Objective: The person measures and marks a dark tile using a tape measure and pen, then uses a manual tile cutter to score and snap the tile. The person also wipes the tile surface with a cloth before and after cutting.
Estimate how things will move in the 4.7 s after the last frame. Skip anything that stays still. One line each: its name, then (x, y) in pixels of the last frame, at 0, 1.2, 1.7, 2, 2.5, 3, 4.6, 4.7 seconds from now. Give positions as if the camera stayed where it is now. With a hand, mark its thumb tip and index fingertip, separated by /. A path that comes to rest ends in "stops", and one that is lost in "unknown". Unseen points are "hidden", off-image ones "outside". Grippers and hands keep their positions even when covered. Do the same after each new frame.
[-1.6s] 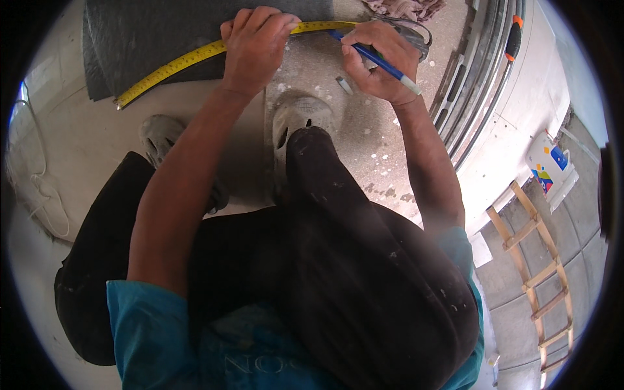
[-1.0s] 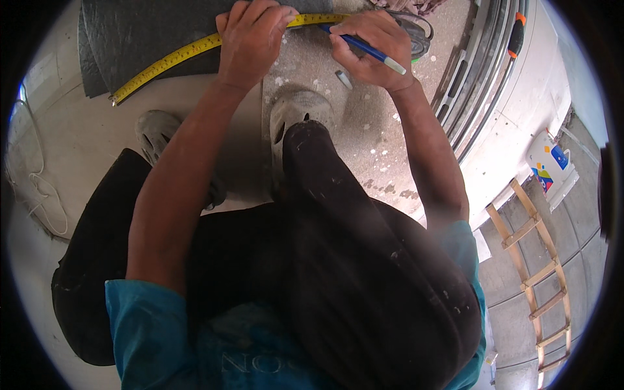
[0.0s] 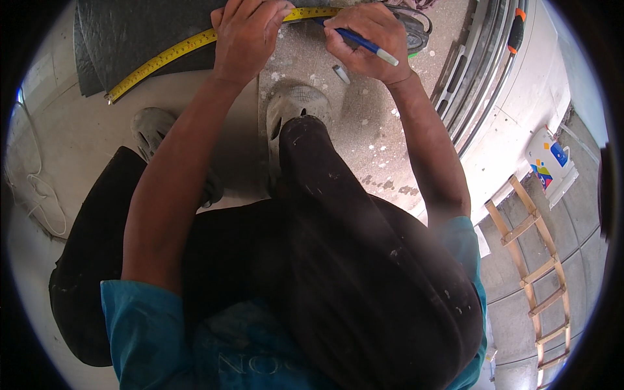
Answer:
green and grey tape measure with yellow blade: (414, 35) (342, 12) hidden hidden hidden hidden hidden hidden
blue pen: (359, 42) (371, 23) hidden hidden hidden hidden hidden hidden
left hand: (287, 12)/(285, 7) (238, 25)/(243, 15) unknown
right hand: (336, 31)/(339, 24) (344, 13)/outside unknown

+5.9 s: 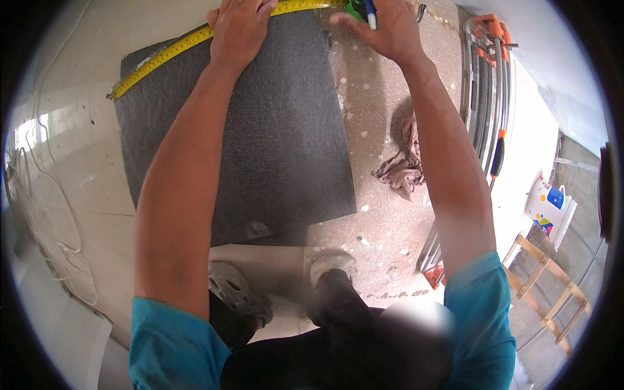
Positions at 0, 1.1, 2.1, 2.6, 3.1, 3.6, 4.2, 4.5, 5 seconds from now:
green and grey tape measure with yellow blade: (360, 10) (397, 196) (395, 211) stops
blue pen: (371, 12) (407, 192) (334, 264) (356, 259) (335, 248) (348, 223) (353, 232) stops
small pale pen cap: (364, 241) hidden (308, 249) (295, 242) (297, 245) (314, 230) hidden hidden hidden
left hand: (273, 4)/(267, 1) (344, 308)/(367, 281) (313, 324)/(317, 309) (294, 316)/(293, 311) (295, 316)/(295, 313) (290, 302)/(288, 290) (170, 266)/(145, 247) (148, 265)/(127, 245) (138, 250)/(129, 237)
right hand: (347, 13)/outside (396, 275)/(427, 259) (320, 329)/(326, 328) (333, 336)/(329, 329) (315, 323)/(318, 315) (331, 288)/(334, 284) (357, 246)/(363, 230) (348, 258)/(349, 245) (344, 267)/(346, 247)

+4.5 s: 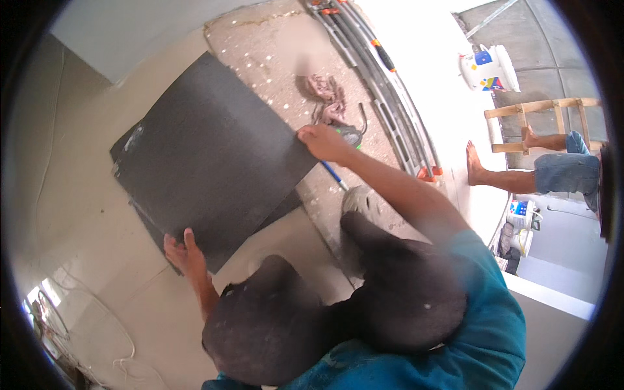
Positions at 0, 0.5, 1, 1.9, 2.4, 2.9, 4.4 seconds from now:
green and grey tape measure with yellow blade: (349, 136) (349, 136) (349, 136) (349, 136) (349, 136) (349, 136) (333, 155)
dark grey square tile: (212, 159) (207, 161) (245, 142) (285, 80) (279, 82) (269, 82) (265, 89)
crumpled pink cloth: (328, 98) (328, 98) (328, 98) (328, 98) (328, 98) (328, 98) (322, 139)
left hand: (187, 229)/(167, 235) (177, 237)/(168, 243) (184, 214)/(184, 221) (272, 69)/(263, 87) (249, 67)/(245, 86) (234, 69)/(230, 88) (227, 80)/(229, 98)
right hand: (301, 136)/(301, 136) (300, 139)/(298, 135) (343, 111)/(337, 111) (404, 55)/(400, 52) (417, 36)/(417, 34) (463, 115)/(463, 111) (386, 129)/(370, 99)

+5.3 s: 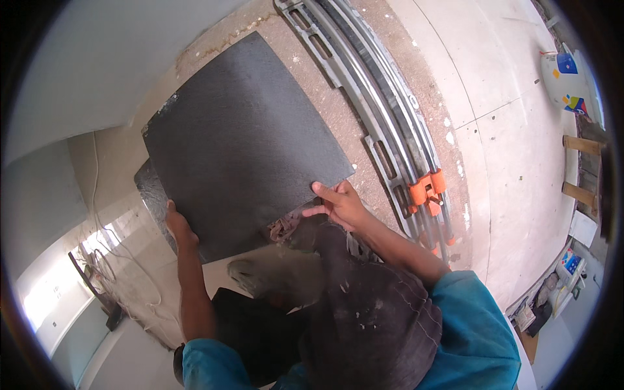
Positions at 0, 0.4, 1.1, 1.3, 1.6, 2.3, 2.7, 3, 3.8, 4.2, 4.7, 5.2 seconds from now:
dark grey square tile: (244, 146) (268, 112) (292, 96) (295, 101) (291, 108) (329, 103) (327, 97) (319, 91) (314, 83) (314, 82) (321, 95) (325, 102)
left hand: (170, 201)/(180, 199) (189, 172)/(198, 175) (217, 141)/(225, 145) (218, 146)/(225, 150) (228, 150)/(233, 156) (256, 145)/(258, 154) (269, 124)/(263, 145) (261, 120)/(259, 145) (260, 121)/(239, 145) (260, 120)/(239, 145) (265, 124)/(243, 145) (291, 135)/(265, 143)
right hand: (317, 180)/(329, 193) (353, 150)/(367, 165) (376, 146)/(375, 138) (377, 154)/(380, 148) (387, 177)/(384, 166) (434, 138)/(432, 130) (429, 128)/(427, 120) (427, 121)/(430, 117) (430, 122)/(427, 115) (430, 120)/(428, 114) (425, 122)/(422, 115) (428, 129)/(425, 122)

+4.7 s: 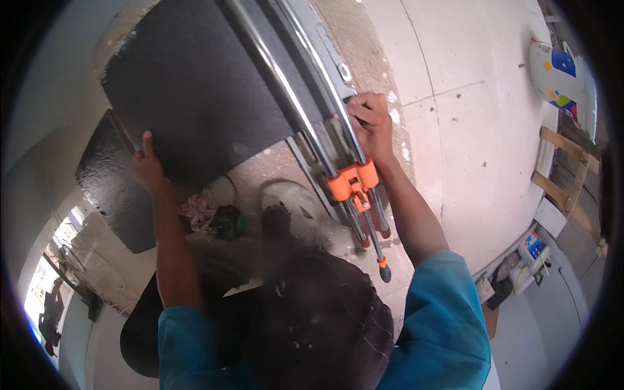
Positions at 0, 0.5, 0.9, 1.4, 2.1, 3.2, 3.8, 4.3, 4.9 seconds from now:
dark grey square tile: (215, 83) (216, 89) (213, 89) (208, 96) (216, 105) stops
silver and orange manual tile cutter: (314, 97) (314, 97) (314, 97) (322, 144) (313, 157) (301, 131) (296, 143) (291, 128) (294, 124)
left hand: (152, 130)/(143, 150) (176, 141)/(159, 148) (177, 141)/(156, 153) (176, 152)/(157, 159) (173, 156)/(156, 164) (171, 149)/(155, 158) (172, 153)/(157, 160) (164, 149)/(151, 154) (166, 147)/(152, 156)
right hand: (346, 116)/(341, 106) (349, 126)/(344, 117) (399, 223)/(408, 216) (374, 285)/(382, 281) (357, 269)/(363, 253) (366, 270)/(374, 247) (360, 269)/(369, 253) (358, 264)/(367, 249) (360, 263)/(367, 248)

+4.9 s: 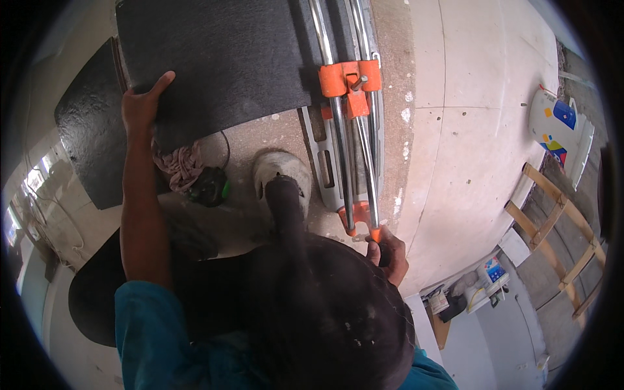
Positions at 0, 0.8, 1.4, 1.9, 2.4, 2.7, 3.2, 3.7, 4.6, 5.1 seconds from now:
dark grey square tile: (226, 57) (226, 57) (226, 57) (226, 57) (226, 57) (226, 57) (226, 57) (226, 57) (226, 57) (218, 40)
silver and orange manual tile cutter: (349, 80) (339, 15) (336, 6) (349, 45) (332, 57) (335, 50) (328, 44) (329, 43) (334, 55) (329, 50)
left hand: (174, 75)/(148, 87) (163, 58)/(130, 74) (164, 58)/(129, 79) (159, 73)/(114, 71) (156, 85)/(113, 79) (157, 82)/(115, 76) (155, 80)/(112, 75) (156, 80)/(112, 75) (154, 82)/(112, 80) (94, 88)/(111, 99)
right hand: (373, 243)/(381, 229) (385, 132)/(387, 90) outside outside outside outside outside outside outside outside

